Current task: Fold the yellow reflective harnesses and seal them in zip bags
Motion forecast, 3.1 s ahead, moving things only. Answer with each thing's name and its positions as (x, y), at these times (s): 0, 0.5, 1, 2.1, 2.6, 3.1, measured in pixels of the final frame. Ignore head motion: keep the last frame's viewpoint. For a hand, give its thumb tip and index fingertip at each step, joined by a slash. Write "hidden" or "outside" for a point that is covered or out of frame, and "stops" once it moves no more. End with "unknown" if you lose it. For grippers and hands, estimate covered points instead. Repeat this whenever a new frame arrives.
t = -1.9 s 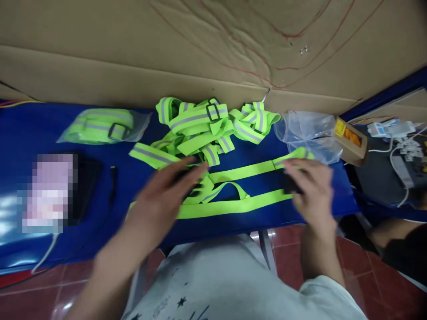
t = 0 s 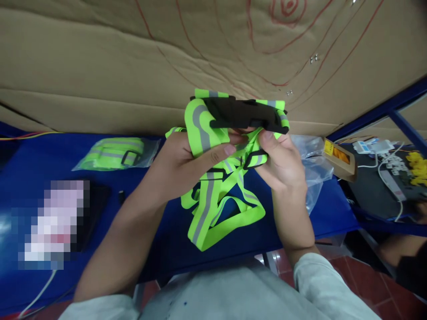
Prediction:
yellow reflective harness: (227, 160) (236, 159) (231, 163) (232, 168) (245, 158) (228, 161)
left hand: (235, 148)/(244, 143) (244, 154)/(237, 159) (243, 157)/(239, 154) (245, 161)/(244, 148) (226, 148)/(264, 154) (236, 166)/(237, 135)

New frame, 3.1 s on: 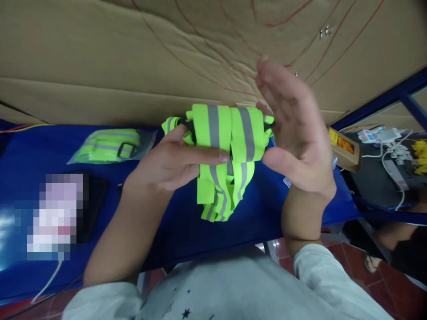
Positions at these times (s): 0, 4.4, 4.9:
yellow reflective harness: (228, 149) (234, 141) (252, 139)
left hand: (236, 154)/(237, 120) (250, 154)/(247, 132) (260, 153)/(258, 142)

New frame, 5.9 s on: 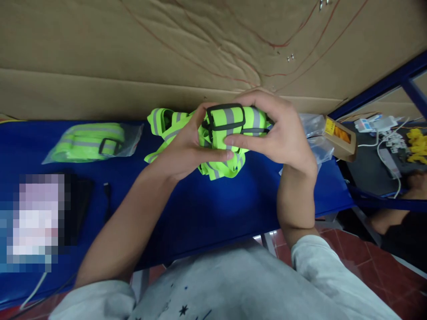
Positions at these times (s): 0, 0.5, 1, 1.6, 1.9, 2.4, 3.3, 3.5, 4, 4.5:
yellow reflective harness: (230, 133) (234, 132) (234, 131) (235, 134) (234, 142) (199, 113) (186, 114) (179, 129) (190, 187) (221, 213)
clear zip bag: (320, 149) (320, 149) (320, 149) (320, 149) (320, 149) (320, 149) (320, 149) (320, 149) (320, 149) (266, 167)
left hand: (237, 159)/(230, 118) (245, 153)/(244, 131) (238, 177)/(245, 144) (246, 168)/(244, 147) (251, 166)/(250, 136) unknown
right hand: (222, 143)/(225, 111) (223, 128)/(237, 108) (228, 124)/(240, 112) (229, 122)/(240, 112) (226, 132)/(230, 106) (215, 141)/(193, 138) (209, 134)/(188, 113) (202, 155)/(171, 136) (261, 167)/(261, 151) (263, 182)/(262, 173)

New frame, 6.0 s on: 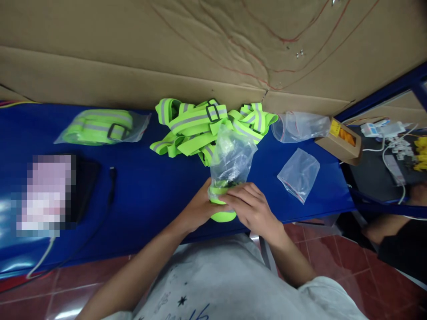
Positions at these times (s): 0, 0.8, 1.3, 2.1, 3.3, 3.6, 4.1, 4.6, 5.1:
yellow reflective harness: (223, 203) (216, 188) (221, 183) (226, 176) (226, 171) (225, 172) (226, 163) (213, 140) (213, 123)
clear zip bag: (232, 162) (215, 162) (219, 163) (222, 163) (220, 160) (219, 159) (222, 163) (211, 123) (213, 97)
left hand: (232, 205)/(225, 183) (210, 191)/(220, 184) (214, 177)/(227, 175) (222, 180)/(233, 177) (221, 186)/(222, 189) (228, 193)/(230, 182) (230, 178)/(227, 149) (219, 110)/(236, 112) (176, 81)/(212, 87)
right hand: (232, 204)/(220, 201) (222, 207)/(214, 197) (225, 200)/(218, 185) (231, 194)/(231, 176) (234, 189)/(230, 170) (234, 183)/(229, 165) (222, 160)/(221, 154) (232, 142)/(226, 126) (267, 102)/(276, 92)

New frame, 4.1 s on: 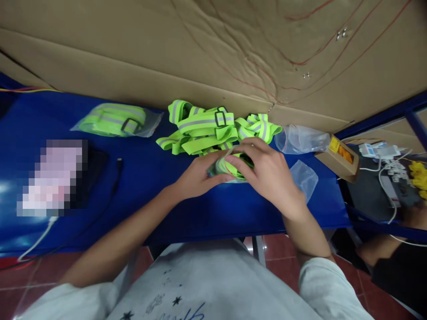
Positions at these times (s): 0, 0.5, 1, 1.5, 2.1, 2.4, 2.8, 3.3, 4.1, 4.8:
yellow reflective harness: (230, 166) (224, 143) (229, 128) (215, 129) (219, 126) (223, 132) (224, 133) (226, 138) (227, 164) (205, 189)
clear zip bag: (228, 165) (229, 130) (233, 117) (220, 112) (223, 113) (227, 118) (227, 120) (230, 125) (229, 156) (206, 182)
left hand: (233, 181)/(232, 154) (233, 117)/(248, 121) (203, 90)/(230, 98) (185, 52)/(219, 65) (191, 60)/(225, 62) (206, 68)/(233, 74) unknown
right hand: (228, 162)/(227, 157) (242, 146)/(236, 132) (277, 115)/(285, 107) (276, 103)/(275, 110) (267, 105)/(266, 109) (261, 106)/(262, 111) (254, 108)/(257, 111) (244, 122)/(250, 120) (235, 134)/(235, 136) (226, 163)/(223, 159)

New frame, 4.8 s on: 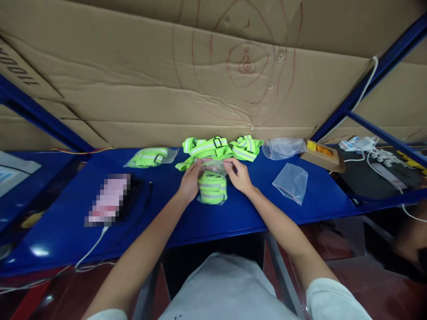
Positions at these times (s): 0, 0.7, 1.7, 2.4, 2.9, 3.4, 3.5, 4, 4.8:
yellow reflective harness: (213, 187) (213, 188) (214, 186) (215, 185) (216, 184) (276, 149) (262, 151) (237, 164) (236, 166)
clear zip bag: (213, 181) (213, 182) (214, 181) (215, 180) (216, 179) (275, 145) (260, 148) (237, 159) (236, 161)
left hand: (203, 157)/(210, 160) (207, 161)/(213, 160) (201, 159)/(207, 164) (210, 166)/(211, 162) (213, 174)/(211, 166) (217, 174)/(221, 177) (220, 178)/(224, 180) stops
right hand: (224, 163)/(223, 164) (224, 164)/(225, 165) (226, 163)/(230, 166) (228, 164)/(225, 168) (218, 184)/(215, 168) (271, 143)/(264, 140) (265, 145)/(260, 144) (240, 158)/(236, 152) (240, 160)/(234, 154)

